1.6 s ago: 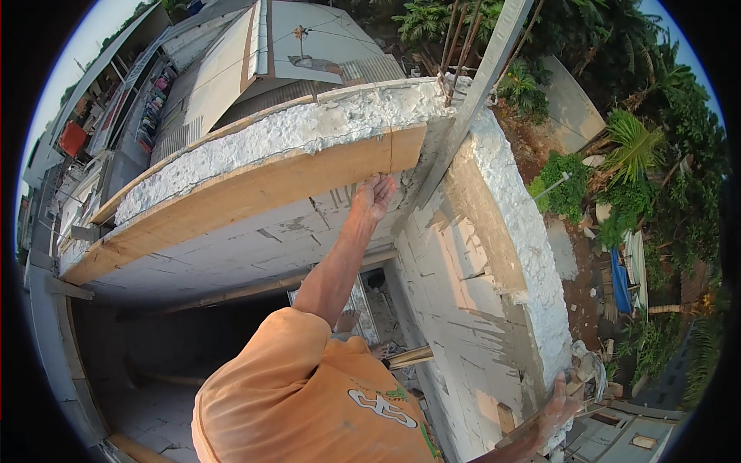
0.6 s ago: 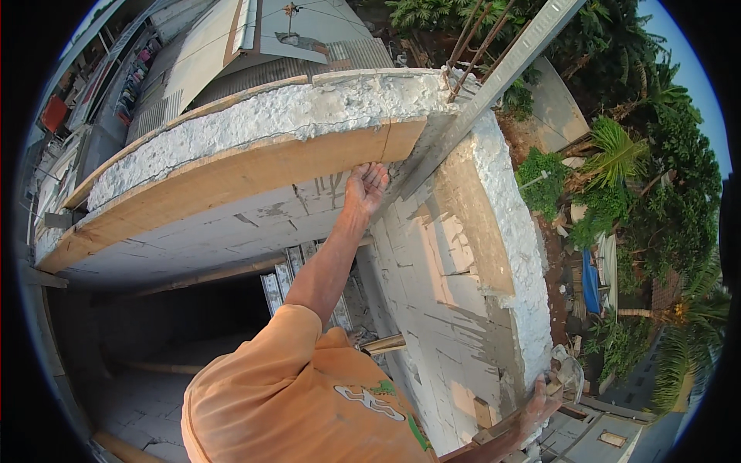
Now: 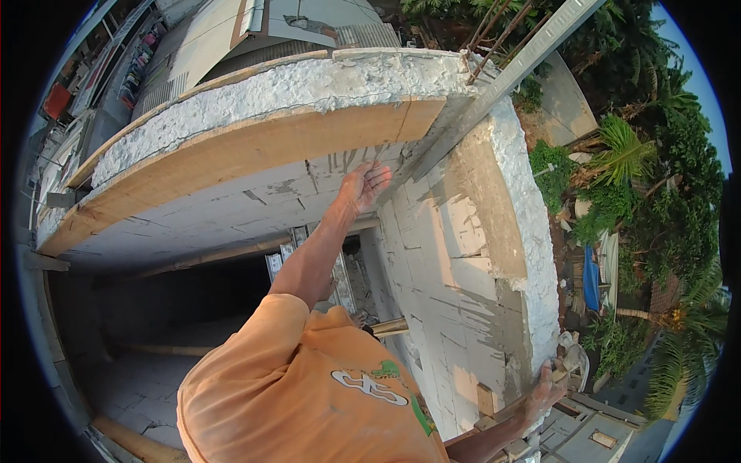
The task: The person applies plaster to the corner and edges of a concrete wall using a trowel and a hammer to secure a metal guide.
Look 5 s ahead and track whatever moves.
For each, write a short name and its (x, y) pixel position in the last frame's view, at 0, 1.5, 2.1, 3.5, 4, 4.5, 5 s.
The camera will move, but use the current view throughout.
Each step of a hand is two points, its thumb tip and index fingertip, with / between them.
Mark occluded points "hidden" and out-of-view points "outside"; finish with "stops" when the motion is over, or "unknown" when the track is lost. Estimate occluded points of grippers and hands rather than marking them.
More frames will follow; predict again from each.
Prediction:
claw hammer with wooden handle: (564, 373) (358, 306) (340, 301) (427, 171) (417, 175) (409, 169) (411, 169)
left hand: (370, 162)/(379, 164) (352, 276)/(341, 269) (341, 270)/(323, 265) (272, 146)/(255, 90) stops
right hand: (547, 370)/(553, 369) (359, 328)/(364, 317) (353, 322)/(339, 314) (399, 182)/(410, 185) (390, 180)/(405, 177) (390, 176)/(410, 174) (388, 182)/(411, 177)

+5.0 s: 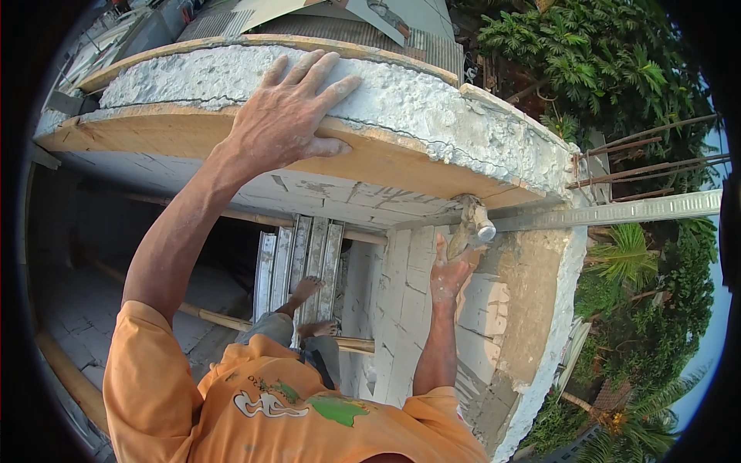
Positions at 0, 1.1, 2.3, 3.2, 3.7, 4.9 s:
claw hammer with wooden handle: (465, 231) (465, 232) (459, 237) (464, 238) (452, 238) (452, 239)
left hand: (335, 150)/(354, 78) (391, 163)/(411, 85) (382, 155)/(414, 94) (381, 155)/(406, 99) (412, 235)/(416, 222) (441, 194)/(467, 204)
right hand: (438, 236)/(460, 238) (436, 247)/(440, 256) (432, 267)/(440, 279) (435, 275)/(442, 283) (423, 265)/(429, 260) (452, 287)/(473, 285)

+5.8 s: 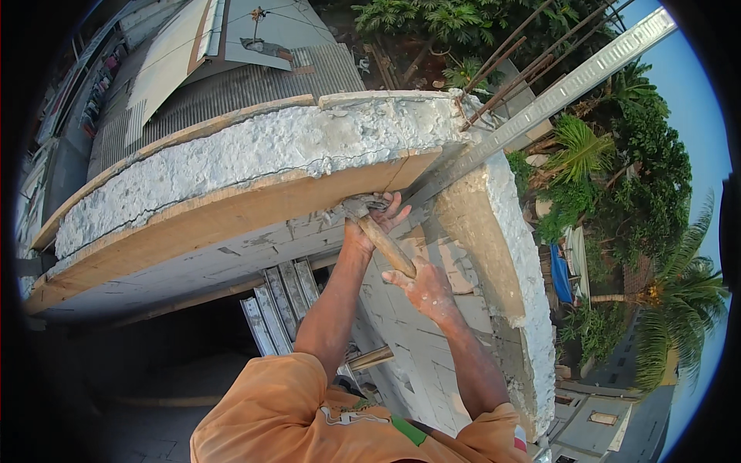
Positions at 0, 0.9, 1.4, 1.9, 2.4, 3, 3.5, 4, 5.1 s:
claw hammer with wooden handle: (380, 237) (379, 244) (384, 242) (379, 242) (374, 250) (369, 253) (372, 258) (370, 258) (349, 264)
left hand: (359, 192)/(374, 196) (336, 225)/(370, 219) (375, 210)/(379, 210) (369, 204)/(371, 198) (364, 211)/(362, 210) (359, 212)/(361, 210) (362, 212)/(368, 207) stops
right hand: (385, 277)/(412, 275) (380, 279)/(406, 276) (385, 275)/(405, 281) (377, 273)/(402, 276) (380, 274)/(386, 286) (373, 276)/(378, 284) (441, 232)/(409, 249) (441, 222)/(420, 231) (363, 244)/(378, 242)

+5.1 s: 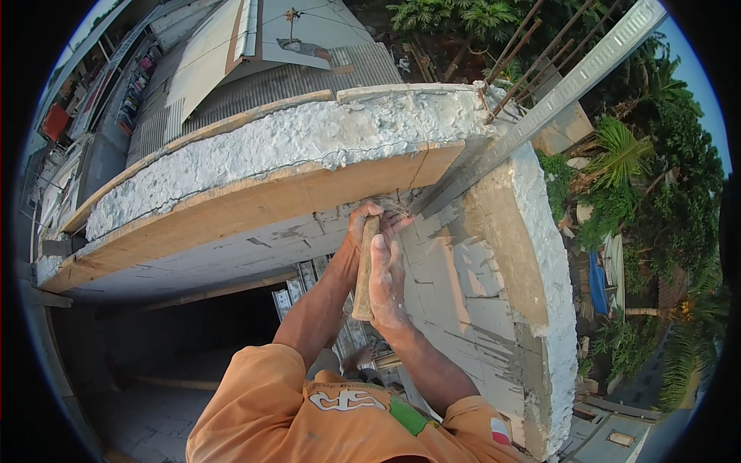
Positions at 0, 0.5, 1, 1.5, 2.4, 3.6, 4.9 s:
claw hammer with wooden handle: (368, 257) (373, 258) (385, 257) (385, 261) (387, 260) (396, 254) (422, 240)
left hand: (379, 207)/(393, 201) (381, 209)/(389, 205) (387, 206)/(386, 204) (386, 210)/(382, 209) (384, 220)/(393, 213) (392, 226)/(392, 207) (395, 196)/(405, 196)
right hand: (378, 237)/(400, 237) (418, 248)/(421, 244) (460, 232)/(449, 236) (447, 244)/(430, 252) (382, 277)/(384, 283) (403, 295)/(418, 280) (420, 264)/(423, 260)

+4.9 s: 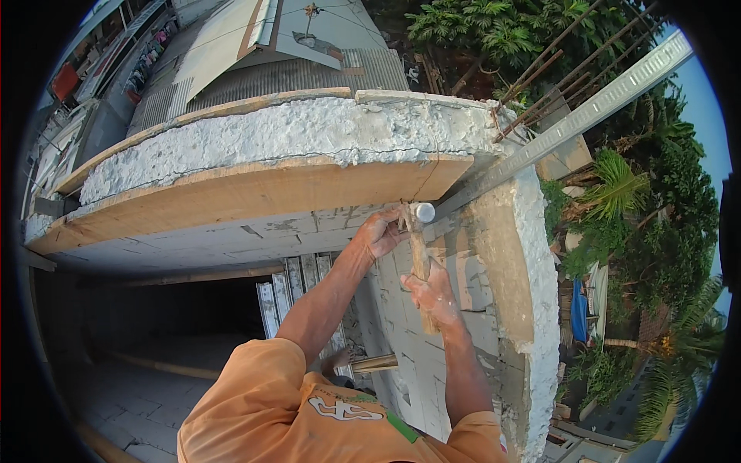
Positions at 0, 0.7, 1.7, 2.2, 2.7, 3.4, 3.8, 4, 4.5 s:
claw hammer with wooden handle: (419, 249) (418, 254) (424, 249) (416, 250) (396, 260) (402, 257) (391, 261) (391, 259) (436, 249)
left hand: (397, 203)/(407, 204) (402, 208)/(410, 210) (399, 212)/(408, 211) (401, 212)/(413, 212) (398, 213)/(407, 219) (397, 214)/(404, 221) (400, 212)/(406, 218) (401, 217)/(405, 224) (413, 210)/(418, 212)
right hand: (415, 273)/(418, 268) (398, 277)/(399, 273) (454, 273)/(454, 257) (447, 274)/(448, 262) (417, 288)/(422, 276) (426, 283)/(430, 274) (407, 292)/(415, 278) (406, 288)/(414, 276) (458, 257)/(460, 249)

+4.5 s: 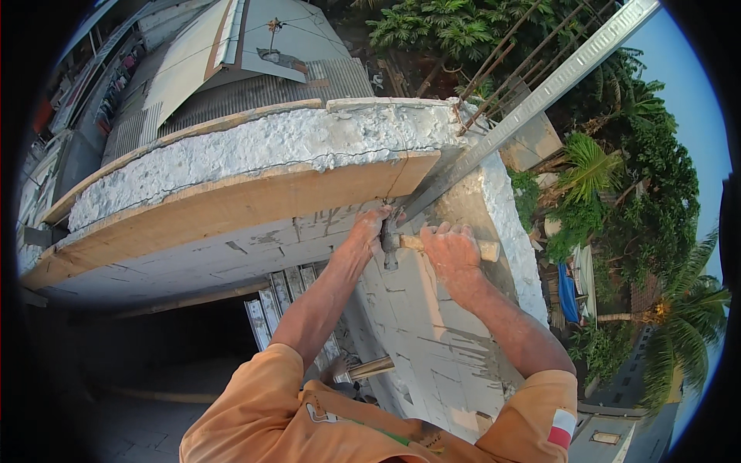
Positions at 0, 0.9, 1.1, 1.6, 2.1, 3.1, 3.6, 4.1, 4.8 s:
claw hammer with wooden handle: (415, 242) (437, 299) (396, 346) (400, 344) (401, 353) (400, 374) (395, 374) (414, 347) (417, 267)
left hand: (388, 208)/(394, 209) (441, 252)/(441, 255) (406, 304)/(406, 308) (401, 308)/(402, 312) (381, 294)/(382, 284) (395, 213)/(396, 211) (397, 211)/(401, 210) (399, 212)/(403, 211) (403, 214)/(407, 210)
right hand: (437, 247)/(437, 239) (462, 317)/(464, 311) (419, 357)/(419, 351) (418, 359)/(418, 352) (402, 369)/(412, 365) (395, 393)/(407, 389) (392, 392)/(404, 389) (403, 364)/(413, 363) (409, 287)/(420, 272)

